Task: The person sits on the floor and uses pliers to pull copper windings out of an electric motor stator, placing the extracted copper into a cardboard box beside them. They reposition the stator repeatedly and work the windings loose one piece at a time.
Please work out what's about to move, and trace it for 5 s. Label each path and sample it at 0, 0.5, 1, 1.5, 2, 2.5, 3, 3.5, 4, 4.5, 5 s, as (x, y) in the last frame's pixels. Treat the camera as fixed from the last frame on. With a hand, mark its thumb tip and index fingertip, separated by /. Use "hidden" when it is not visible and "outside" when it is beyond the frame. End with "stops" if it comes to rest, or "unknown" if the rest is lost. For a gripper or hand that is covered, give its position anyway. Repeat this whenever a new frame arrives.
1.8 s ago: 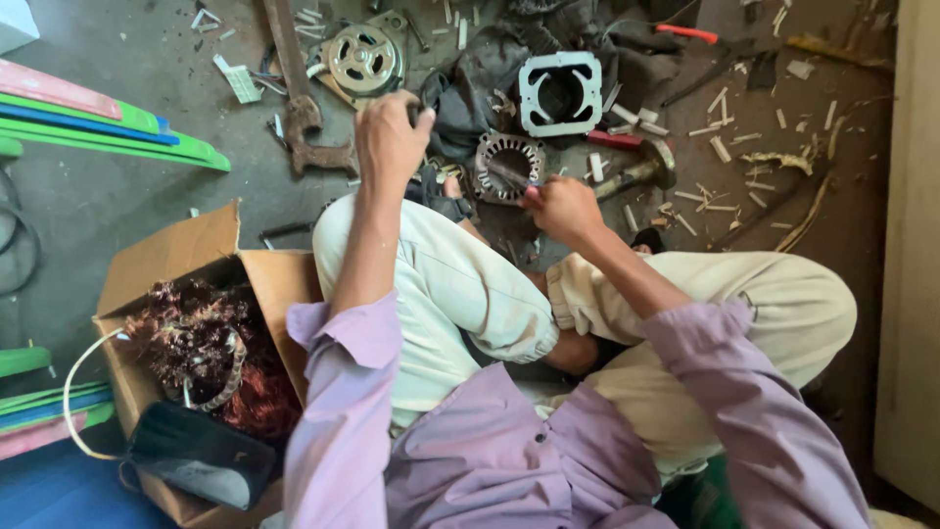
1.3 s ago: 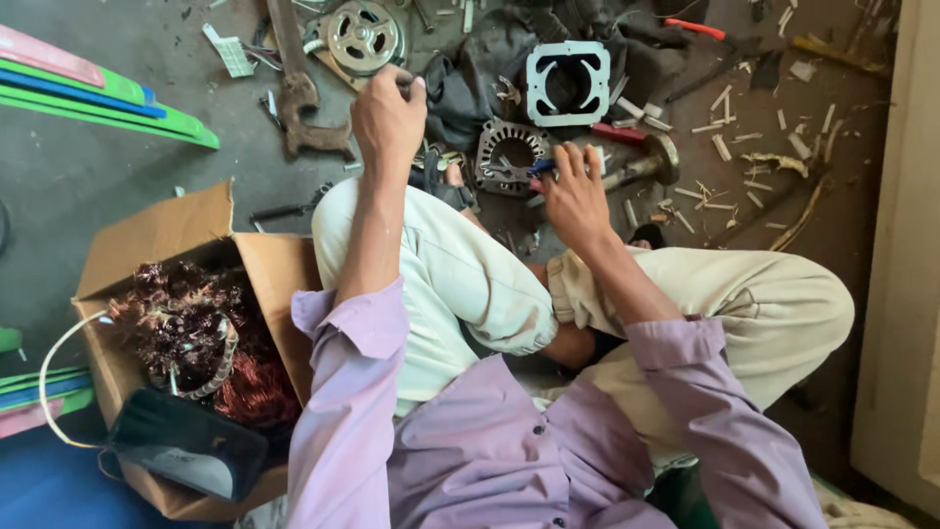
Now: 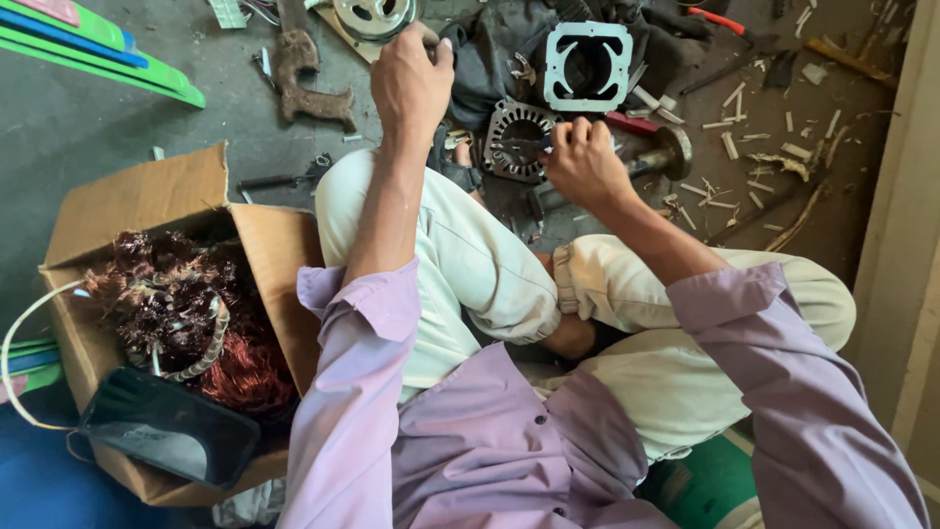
red and blue handled pliers: (540, 144) (536, 162) (667, 128) (574, 156) (563, 149) (549, 143) (547, 139) (547, 144) (548, 158) (693, 85) (608, 123)
right hand: (544, 161)/(574, 148) (540, 175)/(567, 173) (627, 141)/(611, 146) (572, 171)/(563, 179) (572, 168)/(580, 156) (559, 161)/(569, 148) (557, 151)/(565, 131) (555, 157)/(577, 138) (552, 173)/(584, 163) (662, 118)/(646, 108) (608, 141)/(627, 130)

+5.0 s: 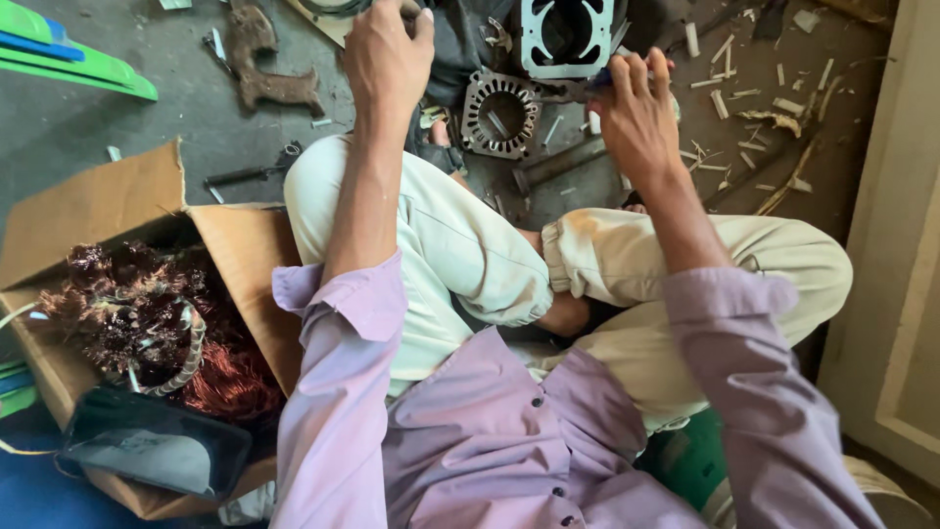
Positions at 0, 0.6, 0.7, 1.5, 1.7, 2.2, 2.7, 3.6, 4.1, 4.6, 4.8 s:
red and blue handled pliers: (590, 87) (577, 74) (575, 73) (578, 86) (581, 77) (579, 77) (577, 78) (571, 89) (570, 102) (784, 23) (704, 72)
right hand: (591, 106)/(610, 94) (587, 89)/(606, 60) (586, 89)/(606, 60) (589, 99)/(618, 81) (590, 91)/(618, 70) (588, 94)/(617, 75) (585, 93)/(617, 72) (579, 102)/(606, 83) (576, 115)/(604, 116) (813, 2)/(793, 19) (690, 70)/(684, 70)

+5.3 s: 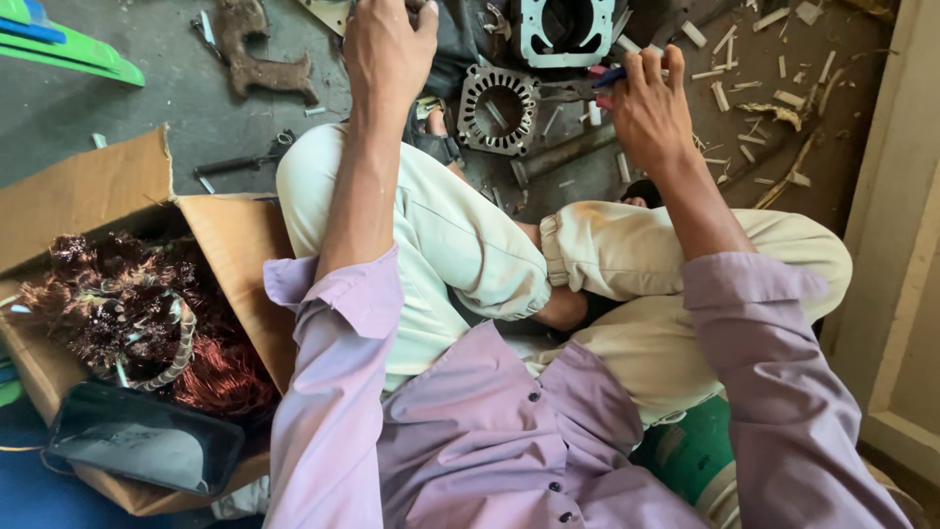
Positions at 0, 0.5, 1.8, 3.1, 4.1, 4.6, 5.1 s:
red and blue handled pliers: (593, 85) (585, 80) hidden (584, 94) (793, 60) (584, 112) (576, 110)
right hand: (600, 103)/(630, 93) (597, 90)/(622, 73) outside/(817, 30) (591, 106)/(614, 92) (779, 47)/(778, 35) (606, 125)/(619, 120) (580, 120)/(604, 114)

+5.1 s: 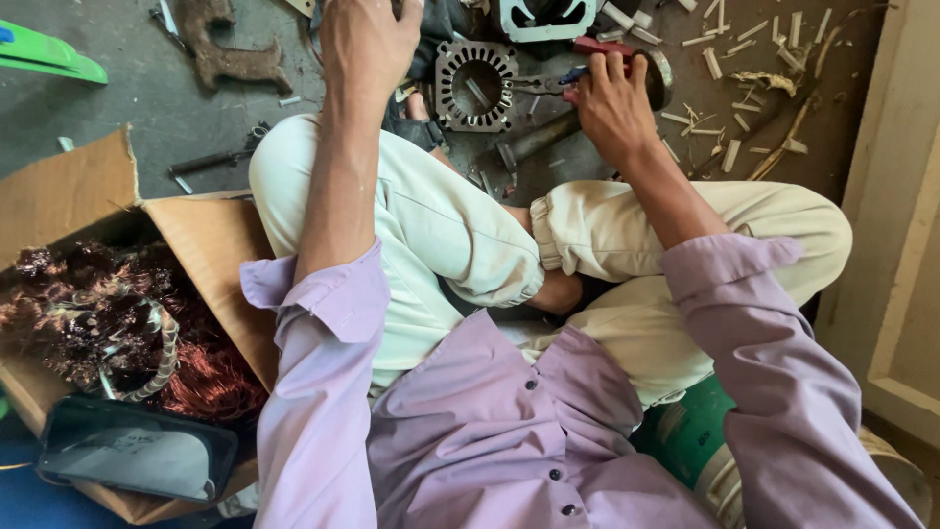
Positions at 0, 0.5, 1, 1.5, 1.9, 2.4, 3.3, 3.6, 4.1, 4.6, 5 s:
red and blue handled pliers: (564, 84) (566, 85) (560, 88) (555, 99) (552, 103) (723, 27) (560, 113) (557, 123) (538, 126) (527, 131) (511, 99)
right hand: (569, 94)/(593, 86) (582, 94)/(607, 78) (565, 97)/(594, 88) (566, 115)/(596, 110) (559, 116)/(591, 125) (705, 23)/(684, 46) (571, 131)/(586, 130) (565, 139)/(583, 137) (549, 148)/(569, 146) (537, 147)/(534, 141) (518, 105)/(528, 114)

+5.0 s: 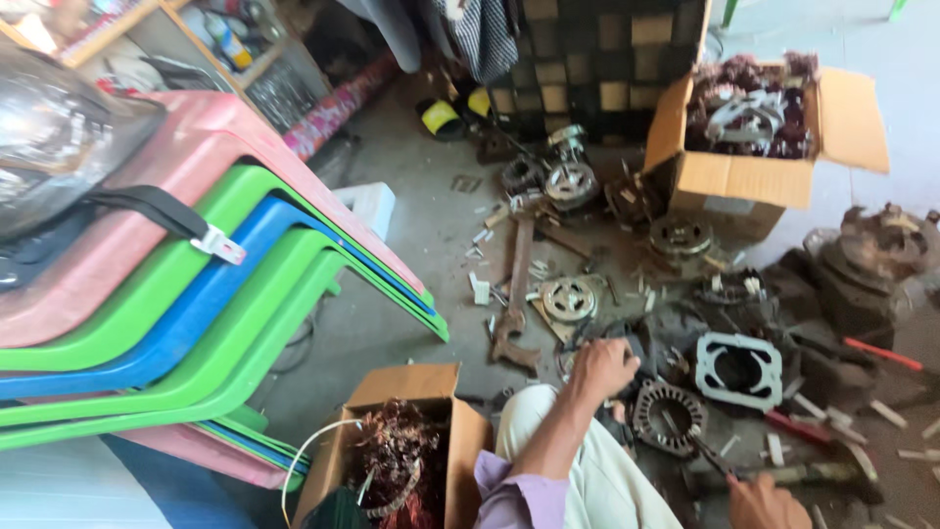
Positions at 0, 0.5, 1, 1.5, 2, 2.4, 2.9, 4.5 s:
red and blue handled pliers: (717, 463) (719, 460) (722, 458) (819, 451) (712, 488) (706, 491) (694, 493) hidden
right hand: (724, 470)/(735, 483) (719, 454)/(743, 479) (720, 455)/(738, 476) (809, 463)/(809, 470) (738, 516)/(748, 518) (711, 509)/outside (703, 528)/outside (695, 446)/(692, 410)

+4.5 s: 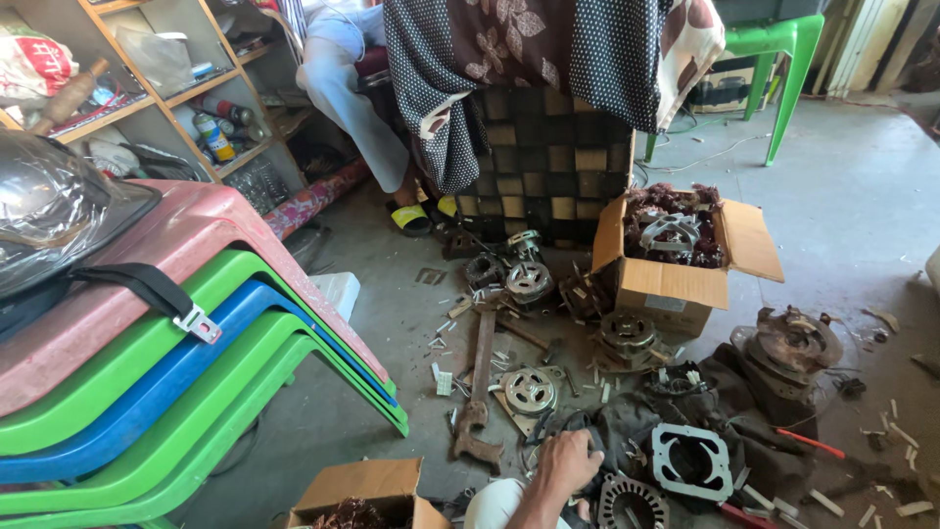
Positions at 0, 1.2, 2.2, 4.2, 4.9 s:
red and blue handled pliers: hidden outside outside (890, 523) outside
left hand: (601, 455)/(591, 449) (601, 469)/(590, 461) (603, 469)/(590, 461) (591, 468)/(578, 463) (595, 472)/(582, 466)
right hand: outside/(651, 512) outside outside outside outside

